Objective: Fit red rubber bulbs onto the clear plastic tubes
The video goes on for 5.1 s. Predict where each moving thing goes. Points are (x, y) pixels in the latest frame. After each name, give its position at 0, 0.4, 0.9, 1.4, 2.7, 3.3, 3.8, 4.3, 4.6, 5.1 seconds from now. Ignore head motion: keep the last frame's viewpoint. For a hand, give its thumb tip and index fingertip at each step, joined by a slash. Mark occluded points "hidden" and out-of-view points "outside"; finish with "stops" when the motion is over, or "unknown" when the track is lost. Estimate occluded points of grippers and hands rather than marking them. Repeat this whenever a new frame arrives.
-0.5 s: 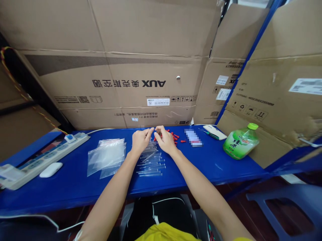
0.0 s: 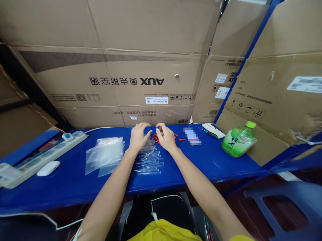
clear plastic tube: hidden hidden hidden (148, 132) hidden (146, 151) (157, 129) (165, 125) (158, 129) (154, 131)
left hand: (151, 131)/(151, 126) (142, 135)/(144, 134) (144, 137)/(146, 137) (150, 131)/(150, 133) (153, 172)/(154, 172) (150, 154)/(151, 153) (162, 130)/(163, 131) (152, 129)/(153, 134) (158, 132)/(159, 130) (155, 134)/(158, 130)
right hand: (158, 129)/(156, 128) (161, 128)/(159, 125) (176, 121)/(174, 118) (168, 126)/(167, 127) (167, 126)/(165, 127) (167, 126)/(166, 127) (161, 127)/(157, 127) (171, 120)/(169, 121) (161, 127)/(161, 130) (182, 139)/(181, 136)

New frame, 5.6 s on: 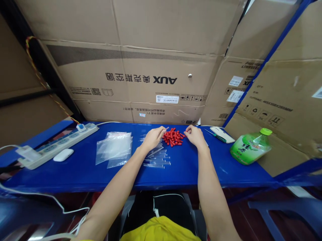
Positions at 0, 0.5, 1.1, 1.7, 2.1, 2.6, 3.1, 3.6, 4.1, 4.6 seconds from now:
clear plastic tube: (164, 131) (163, 129) (163, 130) (164, 130) (163, 130) (163, 130) (166, 126) (160, 126) (154, 129) (154, 128)
red rubber bulb: (186, 133) (172, 127) (171, 128) (171, 128) (171, 128) (172, 128) (176, 125) (170, 128) (162, 131) (162, 130)
left hand: (165, 131)/(165, 135) (165, 130)/(167, 131) (165, 130)/(167, 132) (166, 132)/(168, 132) (166, 132)/(168, 132) (165, 131)/(167, 130) (161, 125)/(163, 129) (149, 119)/(157, 124) (142, 120)/(147, 130) (145, 119)/(149, 128)
right hand: (185, 133)/(185, 132) (171, 127)/(173, 126) (170, 128)/(171, 127) (170, 128)/(170, 128) (170, 129)/(170, 128) (169, 131)/(170, 128) (175, 126)/(175, 123) (168, 130)/(168, 127) (162, 132)/(164, 131) (163, 131)/(166, 131)

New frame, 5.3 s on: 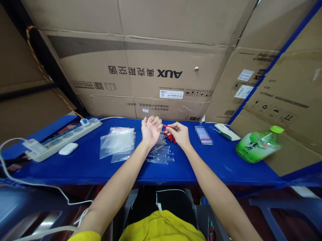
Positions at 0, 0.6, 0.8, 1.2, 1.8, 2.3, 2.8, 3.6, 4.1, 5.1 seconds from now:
clear plastic tube: (157, 124) (158, 124) (158, 125) (157, 125) (158, 125) (158, 123) (162, 128) (167, 123) (160, 157) (154, 167)
red rubber bulb: (165, 126) (166, 126) (165, 127) (165, 126) (166, 126) (166, 125) (170, 128) (175, 126) (170, 155) (163, 166)
left hand: (148, 116)/(150, 123) (149, 116)/(150, 124) (149, 116)/(150, 124) (149, 116)/(151, 123) (150, 116)/(152, 124) (148, 116)/(152, 122) (159, 120)/(159, 123) (151, 124)/(153, 122) (159, 128)/(161, 128) (161, 127)/(163, 128)
right hand: (166, 128)/(168, 128) (167, 128)/(169, 128) (167, 127)/(169, 128) (167, 128)/(169, 128) (167, 128)/(169, 128) (166, 127)/(169, 126) (168, 130)/(170, 128) (174, 128)/(176, 128) (170, 156)/(172, 155) (163, 163)/(165, 164)

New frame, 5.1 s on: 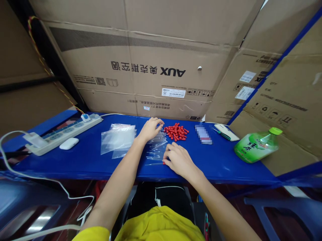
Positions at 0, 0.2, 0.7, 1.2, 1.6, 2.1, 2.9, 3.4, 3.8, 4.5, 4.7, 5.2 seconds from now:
clear plastic tube: (156, 163) (156, 165) (154, 159) (157, 149) (159, 151) (158, 154) stops
red rubber bulb: (165, 163) (165, 164) (166, 160) (166, 157) stops
clear plastic tube: hidden hidden hidden hidden hidden hidden (164, 142) (165, 131) (163, 127) stops
red rubber bulb: hidden hidden hidden hidden hidden hidden hidden hidden (180, 129) (173, 126) stops
left hand: (163, 125)/(164, 126) (163, 125)/(164, 126) (162, 124)/(164, 125) (162, 124)/(164, 124) (163, 125)/(164, 125) (166, 131)/(165, 131) (165, 150)/(166, 150) (168, 131)/(169, 131) (167, 127)/(168, 126) (170, 126)/(170, 124) stops
right hand: (164, 160)/(166, 162) (165, 159)/(167, 160) (163, 162)/(163, 162) (163, 154)/(164, 155) (172, 156)/(172, 156) (178, 154)/(177, 152) (176, 130)/(176, 132) (180, 128)/(182, 126) (179, 129)/(179, 129) (172, 128)/(173, 127) stops

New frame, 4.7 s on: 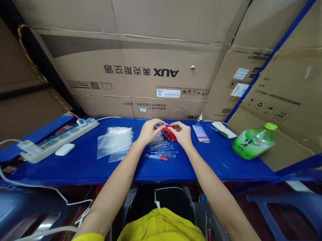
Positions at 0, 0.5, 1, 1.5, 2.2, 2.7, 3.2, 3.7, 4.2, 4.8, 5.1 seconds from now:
clear plastic tube: (161, 126) (161, 127) (161, 127) (161, 126) (161, 126) (161, 127) (161, 126) (164, 120) (158, 122) (154, 122) (155, 122)
left hand: (166, 127)/(166, 125) (166, 128)/(166, 127) (167, 129)/(166, 129) (166, 128)/(166, 128) (166, 129)/(166, 128) (166, 129)/(166, 129) (166, 128)/(167, 127) (148, 112)/(158, 117) (146, 114)/(153, 122) (143, 113)/(147, 122) (145, 114)/(147, 122)

